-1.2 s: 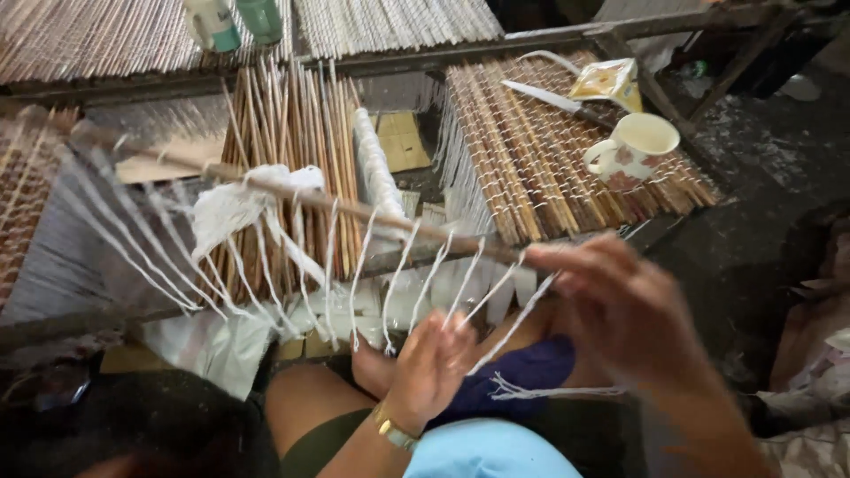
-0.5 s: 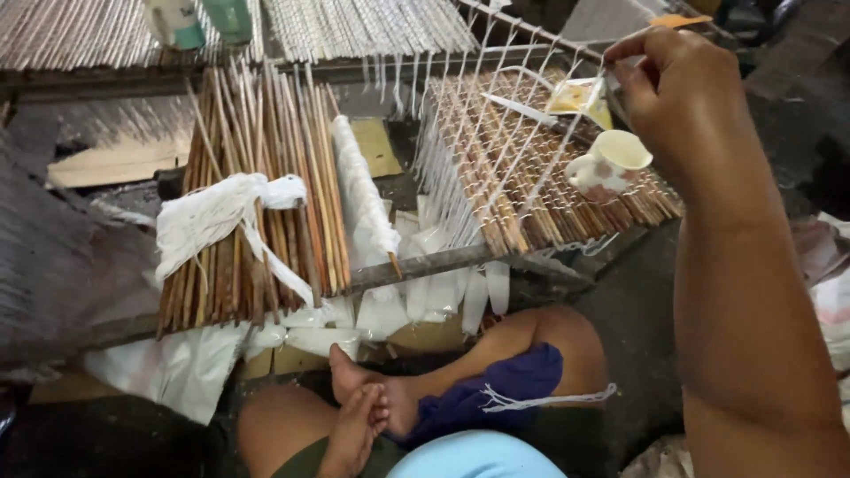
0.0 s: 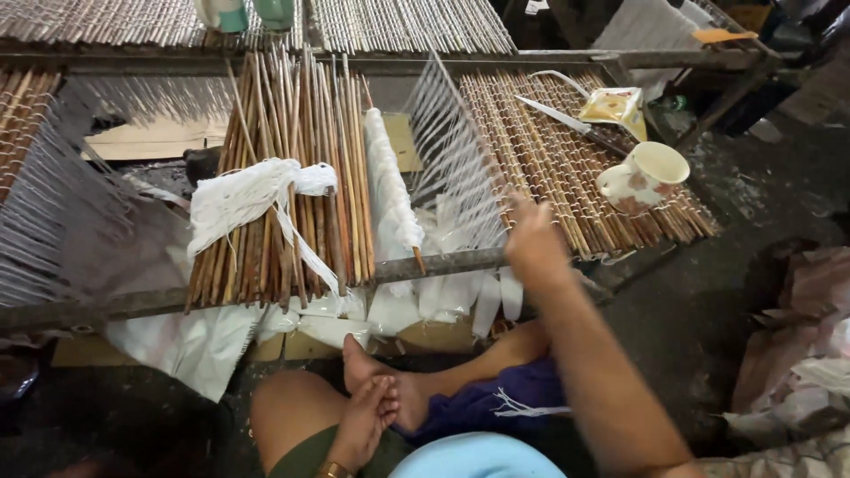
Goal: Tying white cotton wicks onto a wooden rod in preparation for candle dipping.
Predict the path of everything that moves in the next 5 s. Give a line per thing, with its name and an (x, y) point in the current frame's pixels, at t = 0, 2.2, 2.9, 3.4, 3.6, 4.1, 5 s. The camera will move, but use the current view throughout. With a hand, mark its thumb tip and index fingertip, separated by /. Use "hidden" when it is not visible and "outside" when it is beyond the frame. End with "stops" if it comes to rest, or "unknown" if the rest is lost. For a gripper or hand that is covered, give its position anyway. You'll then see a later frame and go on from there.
wooden rod with wick bundle: hidden hidden hidden hidden (465, 272) (471, 344) (425, 309)
large bundle of white wicks: (239, 199) (239, 199) (239, 199) (244, 158) (413, 313) (523, 383) (516, 366)
small bunch of white wicks: (529, 409) (557, 399) (321, 397) (144, 402) (105, 362) (269, 289) (363, 295)
right hand: (540, 240)/(521, 213) (594, 369)/(583, 361) (290, 269)/(293, 238) (403, 300)/(373, 257) (554, 322)/(539, 298) (639, 385)/(634, 372) (631, 359)/(624, 358)

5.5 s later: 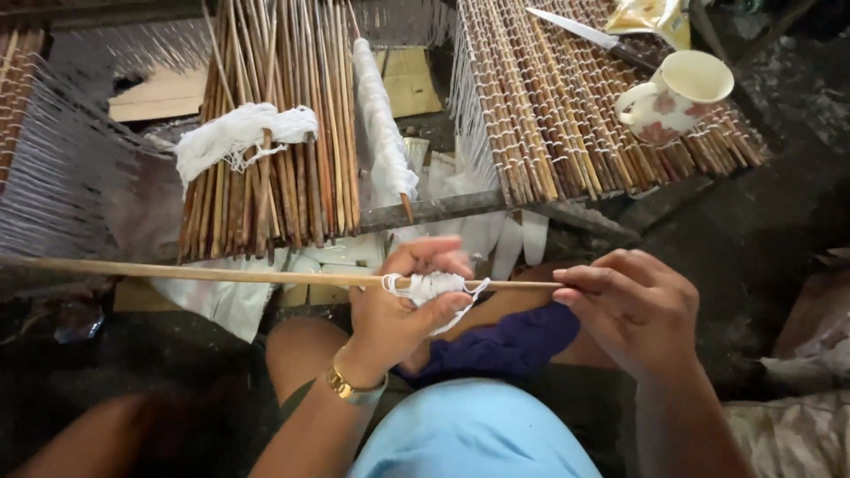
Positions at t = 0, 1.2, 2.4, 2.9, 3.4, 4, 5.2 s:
wooden rod with wick bundle: (319, 279) (296, 313) (412, 269) (399, 257) (400, 247) (403, 259) (432, 268)
large bundle of white wicks: (441, 292) (460, 321) (490, 305) (513, 293) (504, 294) (510, 292) (507, 313)
small bunch of white wicks: (396, 284) (424, 309) hidden hidden hidden hidden hidden
left hand: (464, 299)/(456, 244) (430, 306)/(444, 289) (419, 284)/(447, 285) (477, 306)/(487, 298) (480, 304)/(487, 292) (487, 304)/(494, 290) (443, 291)/(445, 286)
right hand: (554, 287)/(559, 277) (534, 312)/(517, 289) (512, 288)/(520, 287) (509, 286)/(513, 283) (527, 272)/(511, 271) (514, 281)/(517, 276) (512, 282)/(532, 271)

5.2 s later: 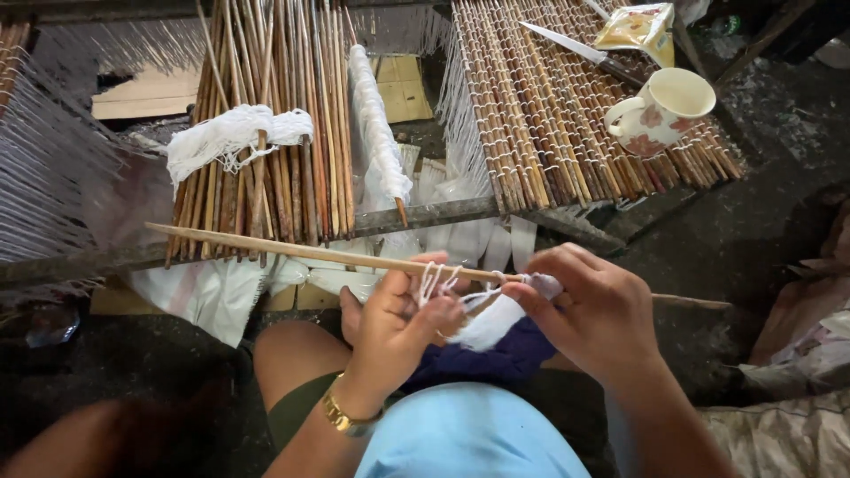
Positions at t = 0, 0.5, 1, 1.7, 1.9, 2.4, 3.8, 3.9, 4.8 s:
wooden rod with wick bundle: (432, 270) (448, 271) (433, 267) (387, 255) (376, 255) (457, 256) (452, 264) (453, 263) (304, 285)
large bundle of white wicks: (502, 316) (502, 310) (501, 309) (461, 304) (470, 318) (523, 287) (514, 313) (516, 316) (476, 317)
left hand: (443, 293)/(444, 288) (403, 296)/(415, 283) (402, 291)/(406, 294) (364, 265)/(387, 292) (391, 276)/(405, 308) (262, 271)/(279, 253) (318, 303)/(308, 254) (315, 308)/(308, 261) (435, 306)/(451, 309)
right hand: (510, 285)/(530, 274) (537, 286)/(508, 264) (531, 287)/(499, 262) (495, 284)/(465, 261) (491, 284)/(458, 263) (546, 280)/(535, 269) (569, 287)/(550, 262) (562, 288)/(546, 265) (495, 296)/(501, 287)

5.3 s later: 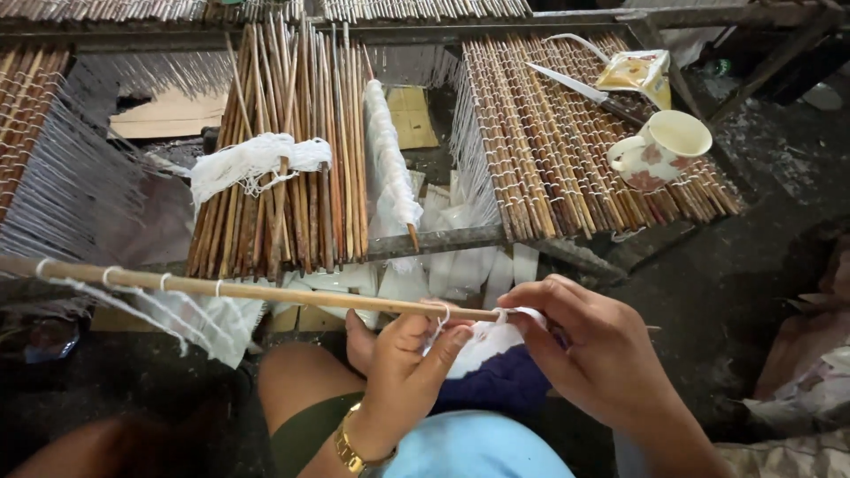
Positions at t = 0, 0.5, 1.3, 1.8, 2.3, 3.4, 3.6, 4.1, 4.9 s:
wooden rod with wick bundle: (332, 300) (325, 301) (336, 290) (323, 285) (322, 287) (330, 291) (324, 291) (321, 290) (414, 252)
large bundle of white wicks: (491, 339) (514, 326) (485, 333) (490, 329) (504, 327) (492, 342) (493, 337) (492, 343) (528, 310)
left hand: (464, 324)/(468, 317) (472, 332)/(488, 327) (424, 312)/(442, 304) (461, 326)/(473, 326) (478, 333)/(484, 323) (400, 322)/(408, 313) (422, 315)/(410, 314) (382, 322)/(400, 325) (323, 300)/(352, 331)
right hand: (519, 319)/(506, 307) (492, 337)/(508, 313) (510, 318)/(525, 314) (503, 317)/(514, 310) (493, 316)/(513, 307) (510, 312)/(528, 307) (508, 316)/(530, 309) (508, 315)/(526, 308) (553, 292)/(568, 282)

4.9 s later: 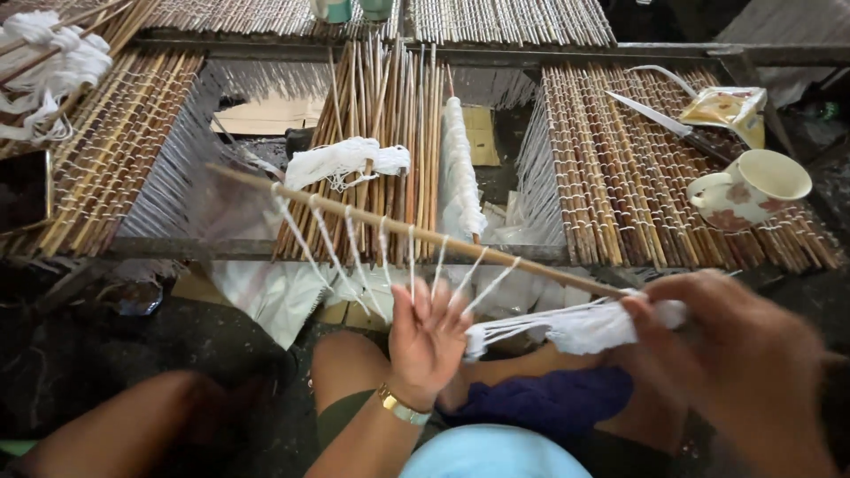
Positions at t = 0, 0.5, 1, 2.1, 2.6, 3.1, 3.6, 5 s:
wooden rod with wick bundle: (491, 256) (474, 279) (391, 270) (385, 275) (395, 273) (370, 261) (408, 227) (388, 268)
large bundle of white wicks: (600, 325) (581, 344) (569, 353) (556, 347) (569, 351) (545, 354) (588, 328) (541, 351)
left hand: (401, 289)/(423, 322) (527, 339)/(544, 326) (560, 359)/(549, 331) (503, 321)/(518, 313) (480, 314)/(480, 308) (424, 295)/(446, 332) (408, 317)/(423, 345) (496, 319)/(510, 323)
right hand: (629, 311)/(645, 304) (615, 328)/(607, 312) (597, 333)/(579, 320) (576, 327)/(584, 319) (592, 323)/(577, 313) (568, 327)/(555, 314) (631, 307)/(618, 292) (580, 329)/(568, 318)

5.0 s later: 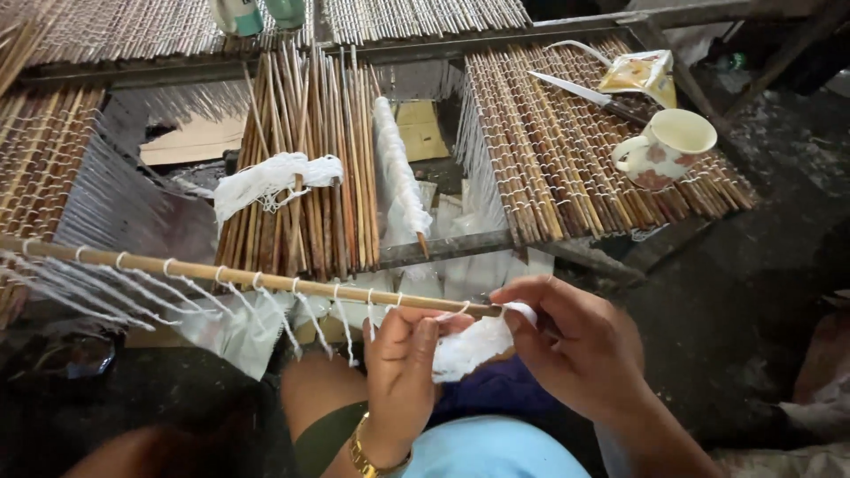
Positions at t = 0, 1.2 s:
large bundle of white wicks: (478, 343) (494, 334)
left hand: (430, 319)/(448, 320) (465, 328)/(467, 317)

